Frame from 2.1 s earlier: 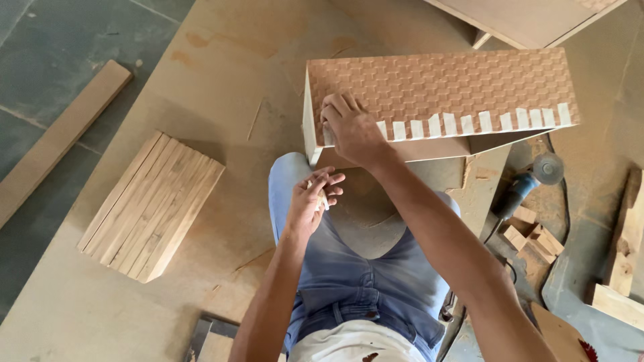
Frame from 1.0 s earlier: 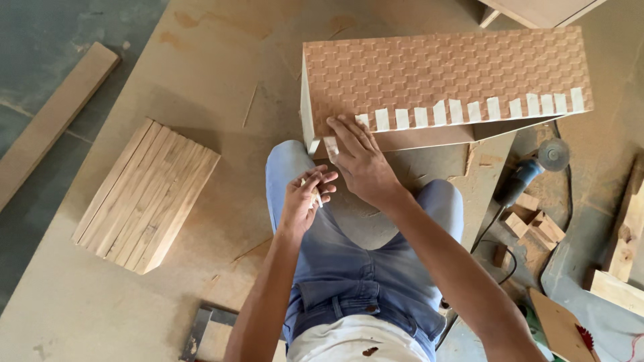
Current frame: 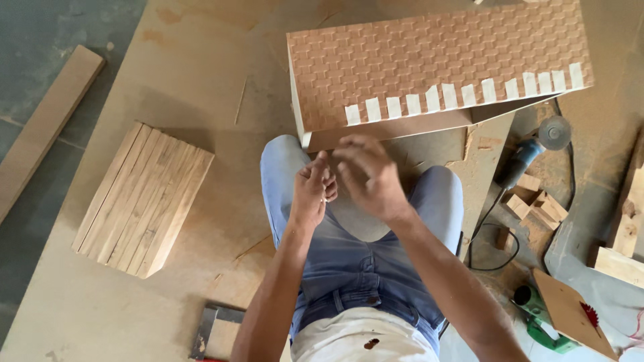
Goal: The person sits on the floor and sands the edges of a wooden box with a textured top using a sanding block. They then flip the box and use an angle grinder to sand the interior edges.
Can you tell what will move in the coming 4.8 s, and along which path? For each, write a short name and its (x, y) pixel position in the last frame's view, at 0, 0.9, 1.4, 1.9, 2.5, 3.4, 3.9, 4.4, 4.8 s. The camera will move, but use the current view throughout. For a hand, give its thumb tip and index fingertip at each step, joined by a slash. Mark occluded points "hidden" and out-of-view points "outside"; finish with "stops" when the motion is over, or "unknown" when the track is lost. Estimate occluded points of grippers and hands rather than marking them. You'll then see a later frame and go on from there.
crumpled wad of masking tape: (325, 189) (318, 179) (314, 175) (316, 178) (331, 176) stops
masking tape strip: (352, 115) (350, 123) (347, 138) (340, 145) hidden hidden hidden hidden hidden
left hand: (322, 151)/(320, 176) (330, 164)/(330, 164) (325, 161)/(329, 158) (325, 163)/(329, 161) (342, 162)/(337, 168) (330, 164)/(339, 152) stops
right hand: (343, 166)/(340, 153) (352, 117)/(352, 113) (354, 146)/(355, 144) (346, 156)/(346, 153) (360, 161)/(358, 154) (380, 97)/(373, 96) (379, 97)/(373, 98) (379, 99)/(373, 101) (368, 99)/(370, 98)

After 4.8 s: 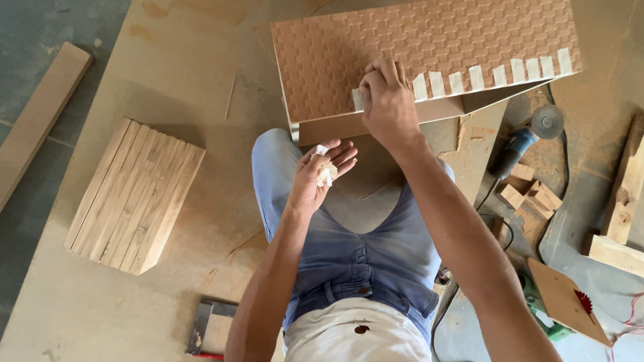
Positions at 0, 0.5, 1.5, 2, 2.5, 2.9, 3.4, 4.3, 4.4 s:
masking tape strip: (358, 100) (360, 102) (363, 120) (359, 120) (350, 122) hidden hidden hidden hidden
left hand: (326, 152)/(337, 144) (324, 149)/(336, 142) (320, 154)/(330, 144) (315, 150)/(328, 146) (314, 151)/(327, 145) (335, 143)/(348, 140) (332, 142)/(342, 151) (332, 141)/(346, 154) (335, 143)/(350, 148)
right hand: (364, 88)/(366, 87) (368, 92)/(363, 78) (365, 120)/(365, 129) (370, 136)/(366, 130) (351, 118)/(351, 123) (349, 164)/(349, 154) (368, 122)/(379, 88) (366, 122)/(379, 99) (366, 123)/(380, 94)

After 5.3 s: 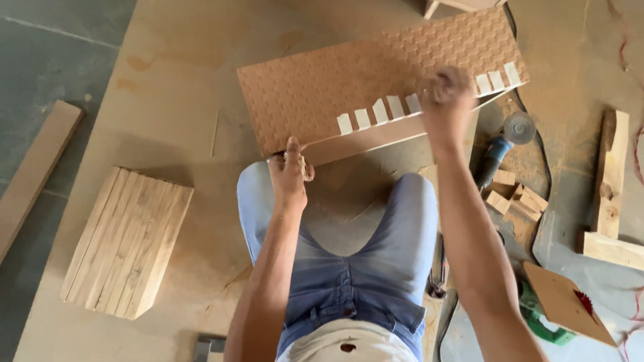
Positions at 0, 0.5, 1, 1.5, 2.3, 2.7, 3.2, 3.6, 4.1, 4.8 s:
wooden box with woven-textured top: (382, 93) (377, 90) (374, 102) (382, 96) stops
crumpled wad of masking tape: (303, 168) (296, 160) (265, 156) (314, 185) (310, 183) (310, 185) (310, 184) (308, 184) stops
masking tape strip: (344, 124) (344, 124) (344, 124) (344, 124) (321, 120) (318, 122) (323, 122) (326, 133) (326, 136) (322, 180)
left hand: (293, 139)/(306, 153) (288, 133)/(292, 155) (260, 127)/(267, 136) (313, 163)/(322, 156) (309, 158)/(319, 153) (309, 160)/(318, 155) (309, 161)/(320, 156) (307, 162)/(318, 156) stops
right hand: (431, 80)/(434, 78) (439, 100)/(428, 95) (417, 132)/(396, 138) (336, 113)/(329, 108) (327, 108)/(325, 105) (328, 113)/(323, 107) (336, 113)/(328, 105) (337, 141)/(342, 136) (331, 146)/(331, 143) (339, 180)/(341, 177)

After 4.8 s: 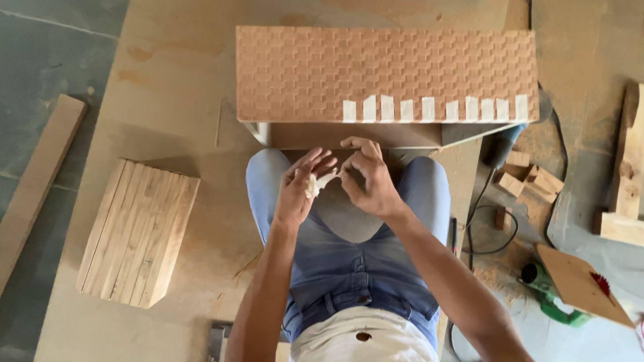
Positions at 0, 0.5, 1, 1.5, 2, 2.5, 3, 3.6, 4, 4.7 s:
crumpled wad of masking tape: (312, 186) (322, 174) (323, 173) (322, 178) (323, 178) (320, 180) (325, 160) (319, 157) (304, 175) (327, 178)
masking tape strip: (349, 111) (349, 111) (349, 111) (349, 111) (349, 111) (352, 116) (353, 119) (348, 140) (350, 157) (343, 163)
left hand: (308, 162)/(320, 151) (315, 153)/(327, 152) (319, 146)/(331, 146) (318, 148)/(333, 150) (318, 149)/(333, 149) (317, 152)/(331, 152) (324, 131)/(334, 138) (320, 131)/(322, 144) (293, 148)/(312, 146) (306, 151)/(343, 152)
right hand: (345, 176)/(347, 173) (346, 142)/(354, 120) (341, 132)/(352, 111) (339, 132)/(349, 103) (339, 129)/(351, 114) (352, 109)/(350, 105) (349, 113)/(350, 110) (354, 168)/(351, 156) (351, 163)/(352, 157) (356, 157)/(357, 146)

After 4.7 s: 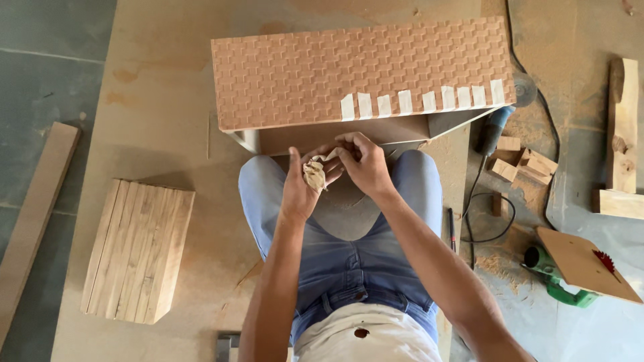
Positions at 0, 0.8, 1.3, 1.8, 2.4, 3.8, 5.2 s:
crumpled wad of masking tape: (314, 175) (315, 173) (317, 173) (331, 167) (330, 169) (323, 167) (324, 168)
left hand: (290, 150)/(327, 147) (301, 145)/(323, 143) (304, 150)/(323, 149) (315, 146)/(341, 142) (312, 143)/(337, 152) stops
right hand: (340, 150)/(340, 140) (345, 149)/(344, 144) (324, 170)/(328, 159) (331, 178)/(329, 154) (355, 89)/(350, 88) (357, 91)/(352, 91) (351, 101)/(348, 94)

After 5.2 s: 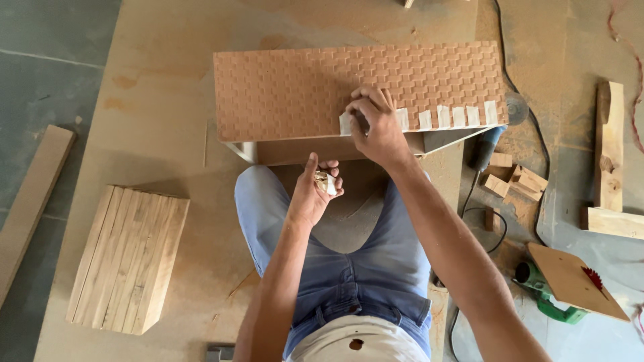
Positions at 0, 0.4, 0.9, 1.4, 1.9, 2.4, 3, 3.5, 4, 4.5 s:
crumpled wad of masking tape: (325, 183) (323, 183) (321, 183) (324, 182) (323, 180) (313, 157) (299, 189) (321, 193) (321, 191) (325, 179)
masking tape strip: (345, 124) (345, 124) (345, 124) (344, 126) (340, 127) (348, 152) (339, 161) (333, 189) hidden hidden
left hand: (310, 155)/(333, 165) (307, 155)/(331, 166) (305, 156)/(330, 166) (309, 155)/(333, 165) (312, 151)/(329, 162) (320, 138)/(323, 155) (301, 165)/(305, 169) (308, 170)/(329, 164) (322, 163)/(329, 169) (335, 167)/(336, 158)
right hand: (354, 118)/(352, 111) (349, 115)/(351, 108) (346, 110)/(346, 108) (350, 111)/(351, 105) (343, 118)/(345, 114) (357, 171)/(352, 163) (339, 165)/(343, 165) (339, 182)/(336, 183) (372, 141)/(370, 128) (337, 139)/(361, 106)

